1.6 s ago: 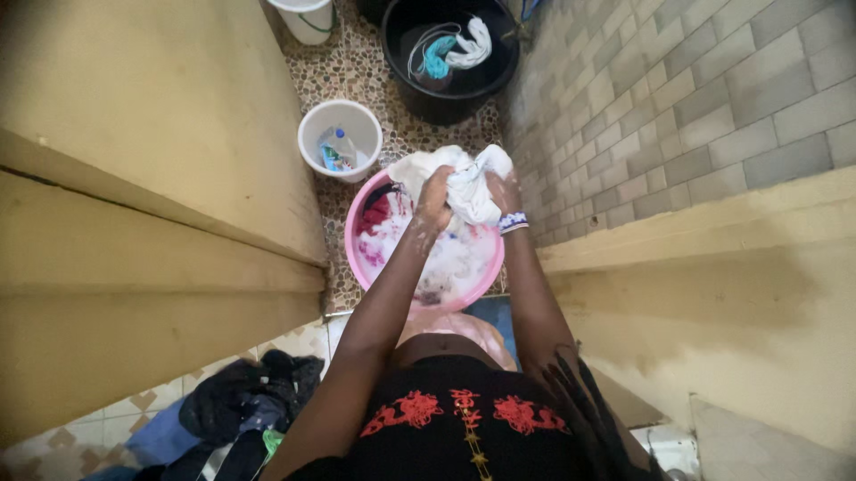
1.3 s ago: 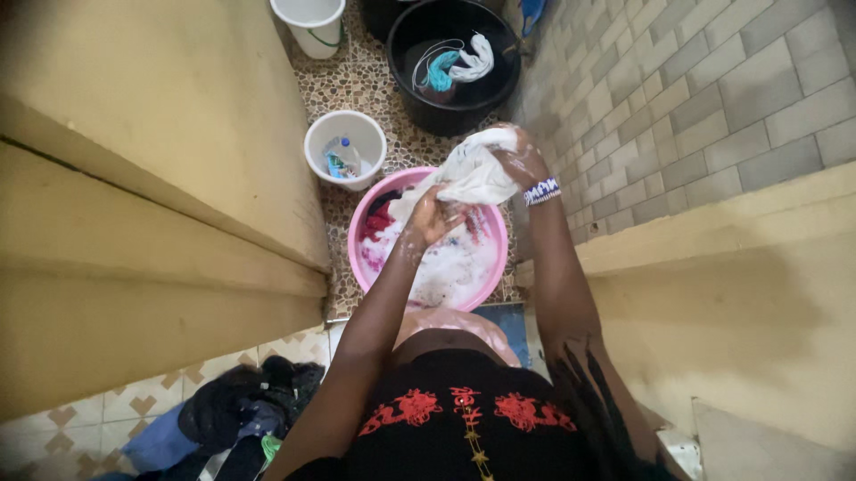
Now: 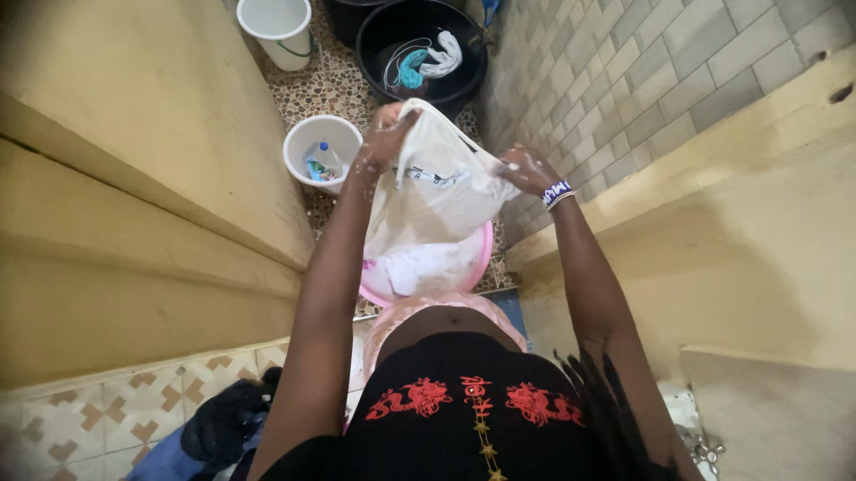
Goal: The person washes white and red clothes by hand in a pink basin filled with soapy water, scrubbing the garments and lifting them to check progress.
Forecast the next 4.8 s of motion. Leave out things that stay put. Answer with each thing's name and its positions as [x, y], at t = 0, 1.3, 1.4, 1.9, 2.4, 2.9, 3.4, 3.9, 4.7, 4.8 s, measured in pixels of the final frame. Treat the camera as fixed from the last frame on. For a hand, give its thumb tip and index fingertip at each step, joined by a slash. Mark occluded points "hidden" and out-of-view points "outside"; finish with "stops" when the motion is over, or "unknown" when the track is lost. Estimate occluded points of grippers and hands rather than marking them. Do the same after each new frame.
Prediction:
white printed T-shirt: [431, 184] [428, 235] [418, 247] [416, 242] [408, 247] [405, 255] [401, 251] [399, 258] [414, 247] [413, 249]
left hand: [420, 111]/[425, 121] [428, 237]/[428, 229] [451, 274]/[451, 266] [415, 278]/[444, 294] [423, 290]/[425, 289] [404, 266]/[421, 268] [432, 282]/[423, 282] [391, 257]/[411, 254] [427, 263]/[415, 255] [424, 277]/[422, 278]
right hand: [496, 174]/[500, 158] [453, 234]/[459, 210] [441, 260]/[450, 233] [415, 315]/[418, 311] [418, 285]/[430, 257] [405, 301]/[406, 280] [410, 269]/[424, 238] [400, 300]/[393, 275] [416, 252]/[420, 219] [421, 252]/[421, 229]

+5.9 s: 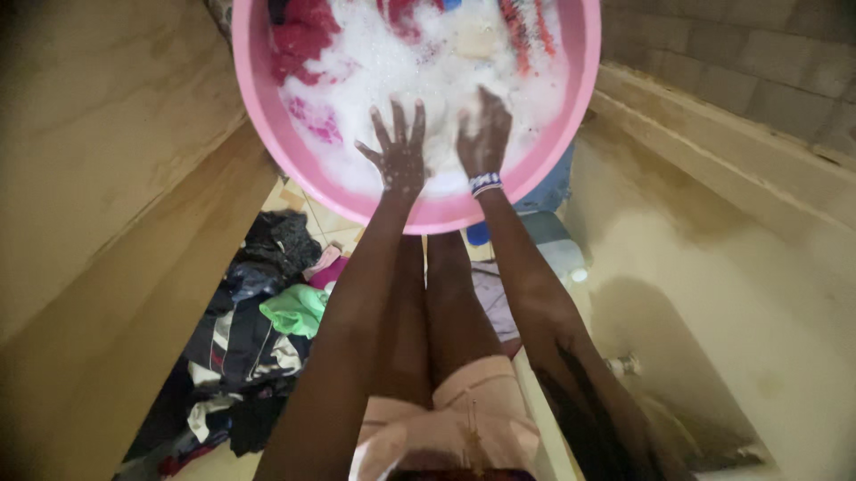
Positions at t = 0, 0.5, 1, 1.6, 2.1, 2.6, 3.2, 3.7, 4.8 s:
white printed T-shirt: [441, 118] [443, 127] [445, 116] [414, 156] [428, 128] [402, 141] [407, 133] [421, 164] [482, 164]
left hand: [415, 148]/[417, 105] [436, 137]/[435, 115] [438, 154]/[417, 136] [397, 116]/[438, 128] [406, 135]/[425, 143] [391, 127]/[422, 128] [398, 144]/[418, 149] [422, 139]/[431, 137] [408, 121]/[407, 35]
right hand: [460, 112]/[478, 89] [448, 120]/[449, 92] [462, 112]/[475, 91] [414, 162]/[436, 177] [425, 141]/[438, 105] [410, 196]/[417, 173] [414, 181]/[418, 138] [387, 256]/[406, 226] [583, 169]/[586, 119]

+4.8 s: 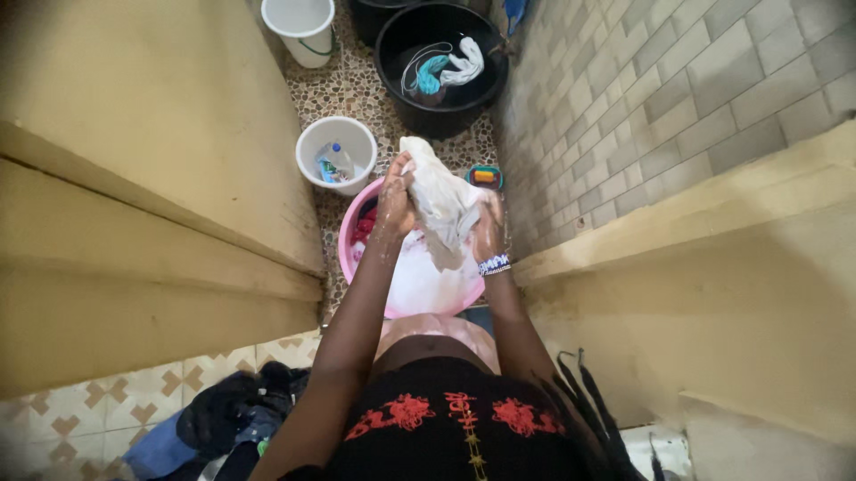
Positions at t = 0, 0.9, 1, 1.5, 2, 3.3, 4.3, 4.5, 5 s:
white printed T-shirt: [441, 198] [449, 200] [451, 210] [460, 207] [469, 207] [449, 226] [446, 228] [440, 226] [448, 217]
left hand: [414, 171]/[414, 153] [432, 180]/[436, 163] [437, 181]/[436, 166] [423, 168]/[418, 154] [430, 181]/[427, 173] [405, 145]/[423, 144] [436, 167]/[448, 184] [409, 155]/[422, 171] [418, 145]/[420, 163]
right hand: [480, 200]/[479, 189] [483, 171]/[466, 165] [488, 164]/[474, 166] [505, 153]/[495, 160] [530, 151]/[519, 154] [504, 188]/[499, 179] [471, 143]/[474, 160] [467, 170]/[473, 178] [483, 172]/[478, 162]

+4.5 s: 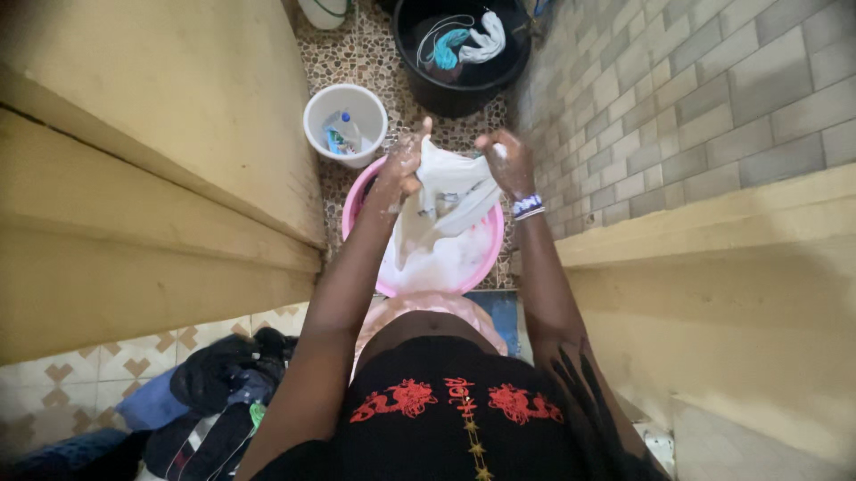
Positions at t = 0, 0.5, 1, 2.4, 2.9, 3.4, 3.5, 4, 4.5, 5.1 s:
white printed T-shirt: [448, 198] [458, 188] [453, 218] [448, 188] [478, 174] [458, 192] [465, 183] [477, 174] [446, 195] [450, 201]
left hand: [424, 121]/[435, 140] [435, 112]/[435, 132] [464, 154]/[467, 155] [405, 154]/[408, 134] [439, 124]/[432, 111] [449, 182]/[455, 149] [430, 168]/[434, 155] [427, 128]/[434, 121] [452, 134]/[463, 137] [434, 148]/[456, 160]
right hand: [482, 141]/[487, 151] [500, 142]/[495, 132] [456, 145]/[463, 146] [492, 143]/[508, 138] [562, 93]/[573, 100] [503, 147]/[486, 132] [531, 142]/[504, 125] [526, 140]/[525, 111] [445, 148]/[452, 150] [482, 146]/[483, 158]

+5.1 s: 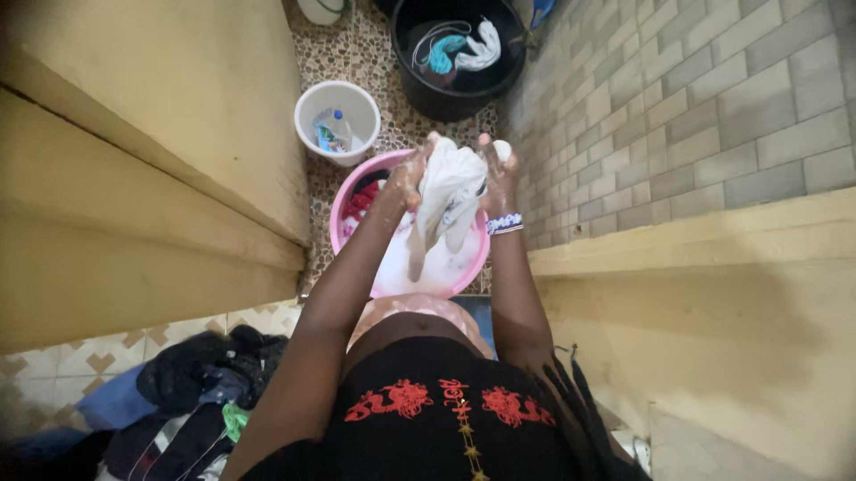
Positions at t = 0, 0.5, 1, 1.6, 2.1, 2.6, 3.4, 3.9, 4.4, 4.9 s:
white printed T-shirt: [449, 194] [450, 201] [457, 204] [471, 174] [429, 153] [417, 148] [422, 200] [411, 248] [398, 224] [389, 236]
left hand: [436, 139]/[457, 154] [469, 163]/[467, 149] [468, 168]/[466, 166] [478, 154]/[483, 142] [411, 111]/[420, 107] [384, 78]/[396, 73] [368, 139]/[377, 135] [391, 216]/[386, 208] [423, 222]/[421, 211] [411, 229]/[403, 230]
right hand: [485, 140]/[484, 152] [444, 165]/[452, 164] [482, 123]/[491, 147] [465, 203]/[482, 167] [527, 182]/[518, 185] [468, 192]/[463, 185] [478, 226]/[498, 208] [434, 290]/[432, 279] [440, 246]/[453, 235] [421, 251]/[425, 251]

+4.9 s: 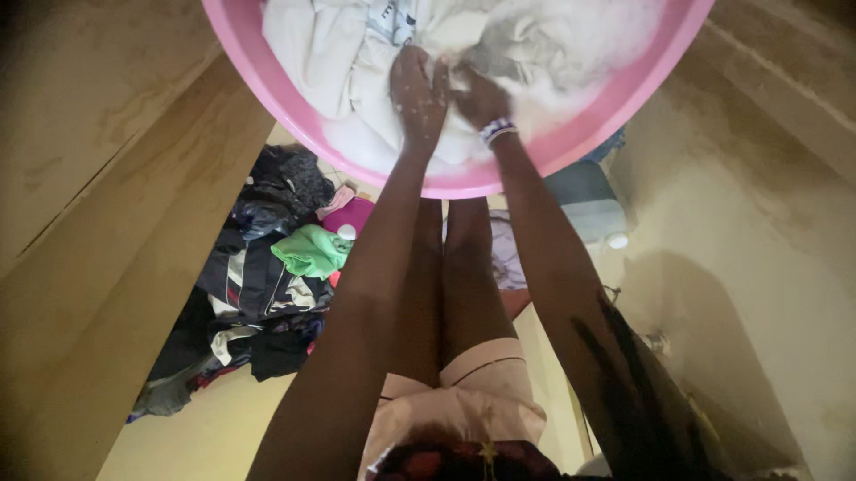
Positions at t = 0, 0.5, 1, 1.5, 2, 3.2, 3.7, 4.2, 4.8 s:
white printed T-shirt: [401, 60] [404, 60] [407, 64] [403, 56] [401, 55] [419, 76] [421, 82] [406, 55] [431, 73]
left hand: [442, 58]/[425, 59] [442, 82]/[438, 47] [419, 63]/[426, 76] [456, 61]/[444, 65] [417, 66]/[422, 53] [417, 117]/[430, 101] [423, 91]/[421, 95] [461, 93]/[466, 112] [454, 30]/[426, 1]
right hand: [468, 71]/[476, 66] [457, 66]/[462, 63] [518, 52]/[535, 54] [453, 124]/[463, 116] [455, 67]/[466, 81] [523, 203]/[523, 187] [531, 145]/[528, 126] [509, 79]/[530, 56] [561, 48]/[594, 41]

